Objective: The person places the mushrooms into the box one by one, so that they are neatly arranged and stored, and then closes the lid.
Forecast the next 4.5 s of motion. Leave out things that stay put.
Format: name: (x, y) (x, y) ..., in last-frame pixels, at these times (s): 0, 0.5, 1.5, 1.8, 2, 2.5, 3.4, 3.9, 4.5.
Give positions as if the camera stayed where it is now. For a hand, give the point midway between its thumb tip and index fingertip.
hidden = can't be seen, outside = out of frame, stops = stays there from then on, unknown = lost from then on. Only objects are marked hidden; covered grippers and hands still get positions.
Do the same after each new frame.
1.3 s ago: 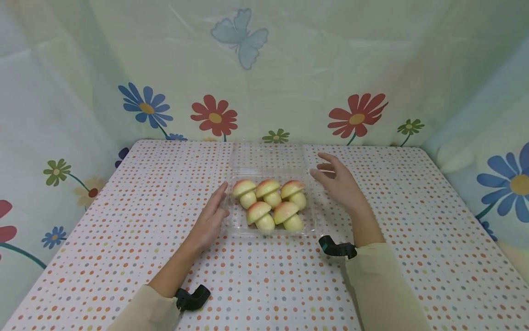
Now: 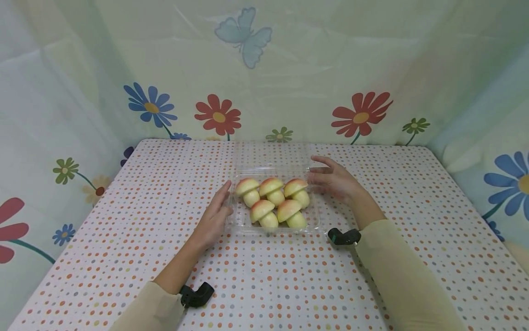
left hand: (242, 193) (241, 193) (241, 192) (241, 192) (240, 192) (235, 188) (237, 206) stops
right hand: (323, 165) (324, 164) (330, 170) (328, 179) (329, 184) (336, 197) (331, 206) stops

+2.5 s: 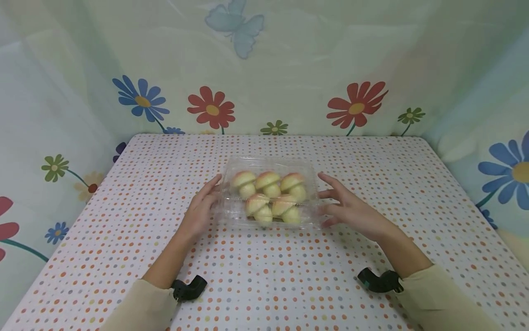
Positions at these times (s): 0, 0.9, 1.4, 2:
left hand: (230, 183) (232, 201) stops

